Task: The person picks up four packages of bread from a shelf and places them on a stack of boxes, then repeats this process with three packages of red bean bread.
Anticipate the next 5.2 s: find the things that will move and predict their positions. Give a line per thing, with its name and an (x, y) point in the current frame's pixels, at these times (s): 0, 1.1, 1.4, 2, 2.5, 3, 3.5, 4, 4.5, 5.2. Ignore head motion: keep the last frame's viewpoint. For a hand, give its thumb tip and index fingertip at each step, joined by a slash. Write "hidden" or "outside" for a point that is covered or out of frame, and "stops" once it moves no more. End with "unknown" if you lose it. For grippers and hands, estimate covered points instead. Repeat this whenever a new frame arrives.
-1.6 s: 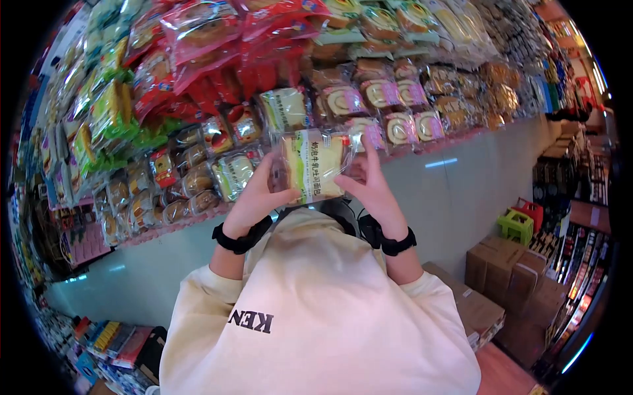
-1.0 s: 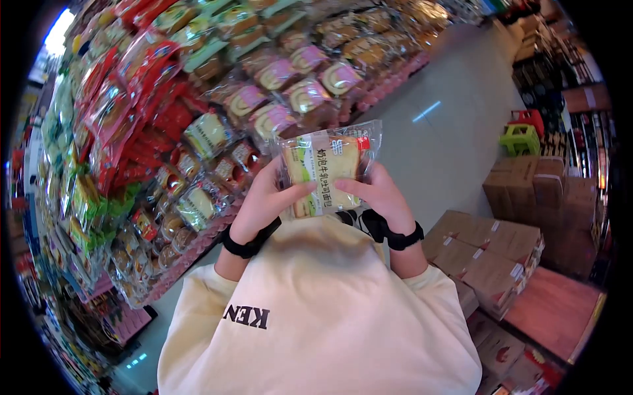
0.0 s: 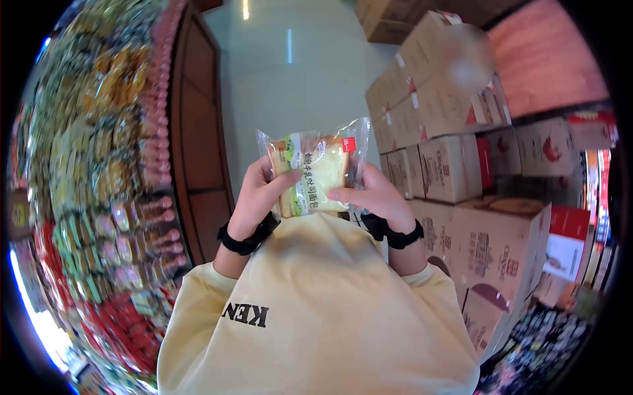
clear-wrapped toast bread with green label: (312, 174) (388, 61) (417, 58) (485, 89) (497, 107) (489, 112) stops
left hand: (296, 173)/(301, 158) (380, 35)/(384, 41) (414, 33)/(414, 41) (481, 71)/(479, 71) (491, 91)/(490, 94) (477, 55)/(483, 53) (473, 54)/(479, 54) (472, 52)/(476, 51) (471, 55)/(479, 53) (473, 52)/(473, 46)
right hand: (328, 192)/(323, 160) (402, 66)/(401, 61) (434, 64)/(430, 61) (498, 102)/(494, 100) (502, 121)/(498, 120) (495, 119)/(499, 130) (495, 116)/(497, 129) (495, 117)/(497, 130) (497, 115)/(498, 128) (504, 113)/(506, 118)

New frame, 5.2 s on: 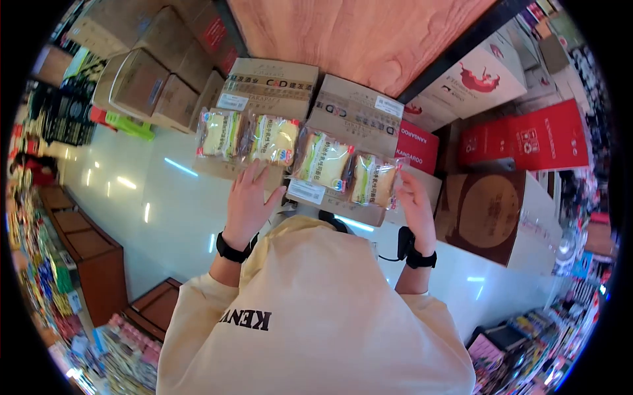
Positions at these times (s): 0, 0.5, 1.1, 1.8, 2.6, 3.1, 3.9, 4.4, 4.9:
left hand: (280, 189)/(267, 166) (309, 247)/(294, 228) (279, 330)/(240, 341) outside unknown
right hand: (396, 188)/(401, 172) (374, 216)/(367, 199) (313, 284)/(301, 273) (321, 384)/(312, 380) outside outside outside outside outside

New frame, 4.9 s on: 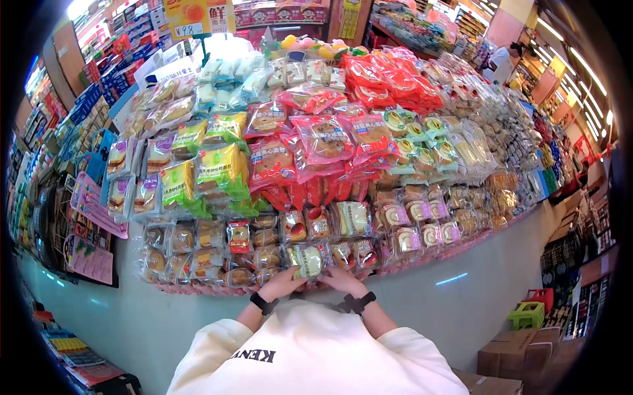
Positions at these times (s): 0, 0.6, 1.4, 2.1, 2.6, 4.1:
clear-wrapped toast bread with green label: (308, 260) (308, 258) (317, 260) (314, 261) (379, 272) outside
left hand: (304, 278)/(298, 265) (305, 271)/(306, 261) (308, 264)/(299, 248) (300, 261)/(296, 254) (351, 294)/(345, 288) outside
right hand: (319, 277)/(321, 269) (313, 275)/(315, 262) (326, 264)/(332, 254) (339, 272)/(338, 259) (395, 297)/(402, 280) outside

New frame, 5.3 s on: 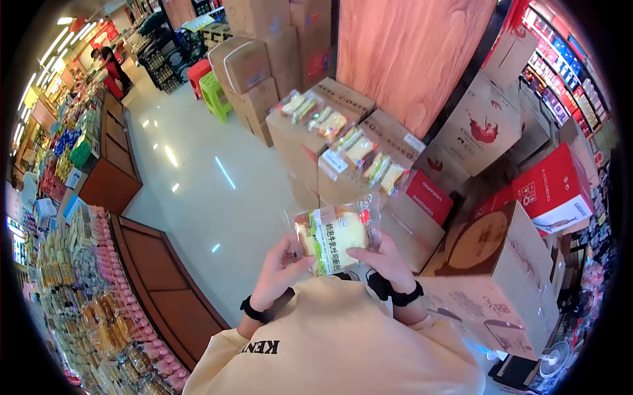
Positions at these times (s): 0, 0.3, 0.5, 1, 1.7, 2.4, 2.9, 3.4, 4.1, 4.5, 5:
clear-wrapped toast bread with green label: (333, 238) (365, 194) (376, 191) (382, 186) (388, 172) (386, 172) (386, 172) (386, 172) hidden hidden hidden
left hand: (310, 259)/(308, 243) (349, 195)/(345, 177) (360, 184)/(354, 167) (371, 167)/(369, 158) (373, 154)/(375, 142) (335, 205)/(326, 194) (279, 316)/(263, 306) outside unknown
right hand: (348, 251)/(346, 226) (389, 202)/(387, 184) (406, 193)/(405, 176) (403, 188)/(404, 181) (408, 169)/(416, 162) (393, 166)/(386, 164) (349, 211)/(341, 210) (272, 377)/(267, 374) outside outside outside

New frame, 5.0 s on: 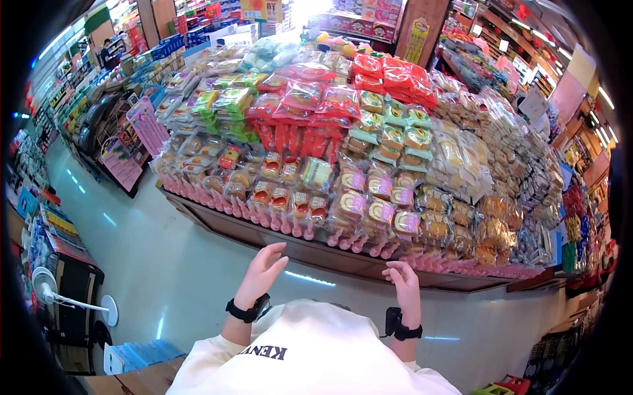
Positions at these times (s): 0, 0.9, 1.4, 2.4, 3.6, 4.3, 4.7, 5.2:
clear-wrapped toast bread with green label: (318, 174) (318, 174) (318, 174) (316, 174) (366, 253) outside outside outside
left hand: (286, 259)/(284, 243) (295, 189)/(296, 181) (302, 185)/(302, 178) (303, 184)/(305, 183) (336, 261)/(342, 238) outside/(413, 392) outside outside
right hand: (392, 268)/(388, 262) (336, 200)/(332, 198) (318, 185)/(327, 184) (317, 182)/(327, 185) (381, 286)/(390, 272) outside outside outside

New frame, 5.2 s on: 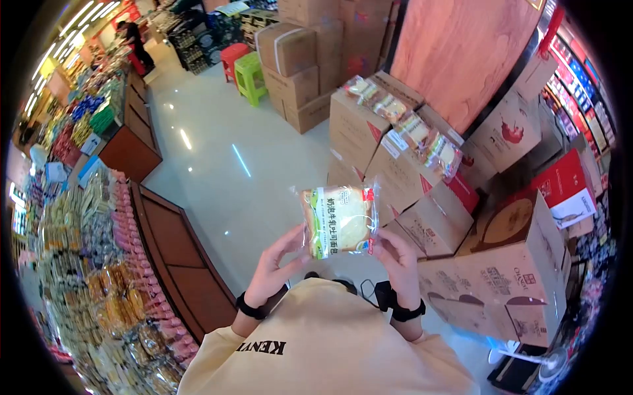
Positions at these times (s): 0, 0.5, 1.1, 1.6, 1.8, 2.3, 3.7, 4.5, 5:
clear-wrapped toast bread with green label: (337, 220) (352, 142) (374, 99) (371, 79) (368, 82) (363, 89) (363, 89) hidden hidden
left hand: (306, 258)/(302, 223) (327, 167)/(324, 141) (355, 108)/(356, 91) (348, 79)/(356, 68) (347, 78)/(354, 70) (357, 74)/(364, 67) (348, 321)/(362, 333) outside outside
right hand: (374, 247)/(374, 228) (384, 160)/(381, 147) (396, 109)/(397, 98) (379, 85)/(387, 82) (373, 84)/(380, 84) (381, 92)/(386, 91) (273, 366)/(286, 369) outside outside

